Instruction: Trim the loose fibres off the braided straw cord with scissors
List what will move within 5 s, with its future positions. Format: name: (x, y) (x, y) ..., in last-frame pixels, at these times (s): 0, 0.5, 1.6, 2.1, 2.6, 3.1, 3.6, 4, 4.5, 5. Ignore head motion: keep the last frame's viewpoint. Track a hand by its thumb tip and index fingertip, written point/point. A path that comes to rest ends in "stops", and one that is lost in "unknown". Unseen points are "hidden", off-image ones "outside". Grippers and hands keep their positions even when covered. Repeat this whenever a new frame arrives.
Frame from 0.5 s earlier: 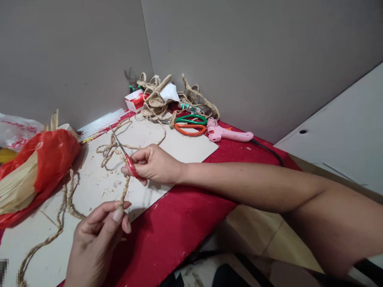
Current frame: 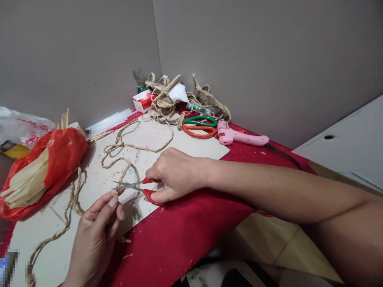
left hand: (120, 200)/(118, 193) (123, 201)/(120, 195) (125, 201)/(123, 195) (127, 202)/(124, 195) (127, 201)/(124, 196) (126, 202)/(122, 198) (123, 199)/(121, 197) (126, 199)/(125, 199) (117, 196)/(118, 189) (125, 199)/(121, 199)
right hand: (151, 196)/(160, 186) (153, 200)/(161, 186) (156, 195)/(163, 183) (156, 199)/(161, 186) (155, 199)/(162, 187) (156, 196)/(161, 188) (154, 196)/(161, 188) (153, 198)/(161, 191) (151, 188)/(160, 184) (150, 198)/(157, 185)

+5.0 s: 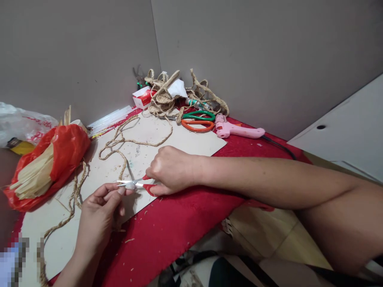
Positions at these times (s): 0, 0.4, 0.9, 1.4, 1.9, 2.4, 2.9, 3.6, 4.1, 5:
small red-handled scissors: (138, 184) (140, 185) (141, 183) (143, 187) (142, 172) (140, 178) (134, 159) (142, 138) (140, 142) (136, 179)
long braided straw cord: (123, 156) (122, 157) (124, 158) (125, 159) (124, 156) (126, 155) (131, 153) (138, 142) (137, 144) (131, 149)
left hand: (126, 188)/(123, 189) (129, 188)/(125, 190) (129, 189)/(125, 191) (131, 190)/(125, 193) (127, 186)/(120, 181) (128, 186)/(120, 181) (141, 199)/(136, 180) (131, 192)/(133, 187) (131, 190)/(136, 189) (120, 184)/(117, 183)
right hand: (150, 188)/(156, 176) (153, 189)/(159, 178) (155, 182)/(162, 179) (154, 192)/(161, 185) (153, 179)/(160, 173) (153, 180)/(160, 177) (128, 171)/(138, 179) (133, 155)/(152, 157) (138, 158)/(155, 160) (148, 186)/(154, 177)

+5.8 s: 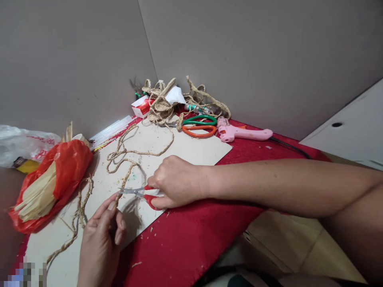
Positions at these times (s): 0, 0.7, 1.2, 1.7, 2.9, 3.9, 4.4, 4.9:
small red-handled scissors: (140, 192) (141, 192) (140, 192) (140, 201) (139, 188) (142, 198) (146, 188) (142, 189)
left hand: (117, 201)/(120, 194) (117, 201)/(122, 200) (116, 203)/(120, 198) (116, 204)/(120, 193) (121, 204)/(118, 196) (125, 206)/(118, 206) (124, 206)/(116, 207) (115, 201)/(117, 196)
right hand: (152, 201)/(160, 189) (152, 200)/(161, 188) (152, 199)/(159, 189) (154, 208)/(159, 193) (152, 196)/(161, 191) (156, 203)/(162, 195) (158, 193)/(165, 189) (155, 194)/(163, 190)

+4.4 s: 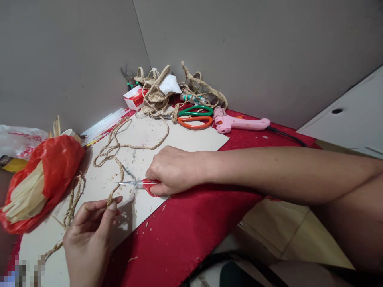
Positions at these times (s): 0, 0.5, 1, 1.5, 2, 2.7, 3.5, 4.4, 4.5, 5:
small red-handled scissors: (139, 184) (135, 185) (135, 188) (135, 182) (135, 182) (139, 188) (138, 189) (138, 179) (138, 179) (133, 173)
left hand: (117, 204)/(109, 205) (107, 200)/(109, 194) (113, 203)/(115, 194) (112, 204)/(115, 193) (119, 209)/(119, 194) (119, 205)/(120, 196) (122, 204)/(121, 197) (110, 200)/(113, 190) (110, 200)/(111, 190) (112, 196)/(118, 190)
right hand: (151, 189)/(159, 184) (148, 190)/(157, 185) (150, 194)/(157, 187) (147, 190)/(156, 182) (146, 191)/(154, 180) (150, 193)/(155, 181) (150, 195)/(157, 185) (151, 184)/(158, 180) (151, 185)/(158, 180) (145, 181)/(154, 179)

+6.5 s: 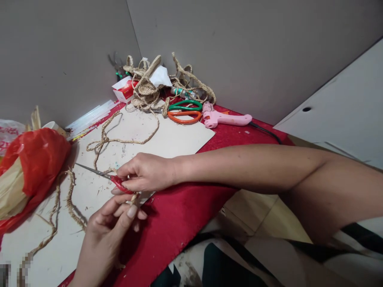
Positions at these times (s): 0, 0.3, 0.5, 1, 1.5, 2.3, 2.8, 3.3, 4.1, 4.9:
small red-handled scissors: (109, 177) (120, 147) (118, 175) (124, 186) (125, 187) (121, 186) (120, 183) (122, 184) (124, 182) (114, 159)
long braided straw cord: (105, 171) (109, 166) (104, 165) (106, 166) (109, 163) (106, 162) (106, 160) (106, 160) (107, 159) (112, 167)
left hand: (138, 205)/(138, 200) (121, 204)/(123, 194) (104, 203)/(107, 194) (102, 201)/(106, 194) (103, 202)/(104, 193) (103, 206)/(100, 194) (101, 201)/(97, 189) (107, 199)/(102, 190) (109, 198)/(104, 187) (122, 206)/(124, 196)
right hand: (120, 188)/(128, 191) (114, 165)/(131, 167) (130, 184)/(145, 179) (137, 193)/(146, 178) (137, 194)/(146, 183) (135, 192)/(144, 179) (133, 189)/(142, 177) (135, 192)/(143, 180) (137, 186)/(144, 177) (122, 176)/(129, 175)

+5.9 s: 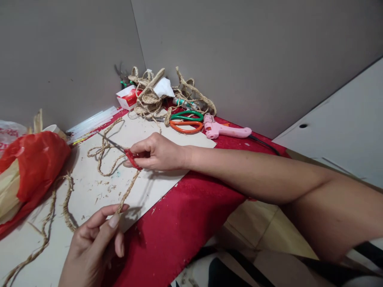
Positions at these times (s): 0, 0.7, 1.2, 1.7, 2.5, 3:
small red-handled scissors: (124, 151) (128, 196) (126, 197) (122, 197) (122, 197) (118, 172)
long braided straw cord: (117, 161) (122, 164) (124, 163) (124, 163) (122, 161) (121, 162)
left hand: (117, 215)/(122, 208) (107, 207)/(103, 204) (107, 207)/(104, 203) (98, 207)/(98, 201) (107, 205)/(103, 201) (104, 213)/(99, 203)
right hand: (128, 165)/(135, 165) (142, 202)/(150, 188) (141, 204)/(149, 192) (138, 202)/(146, 190) (137, 203)/(144, 194) (113, 193)/(130, 196)

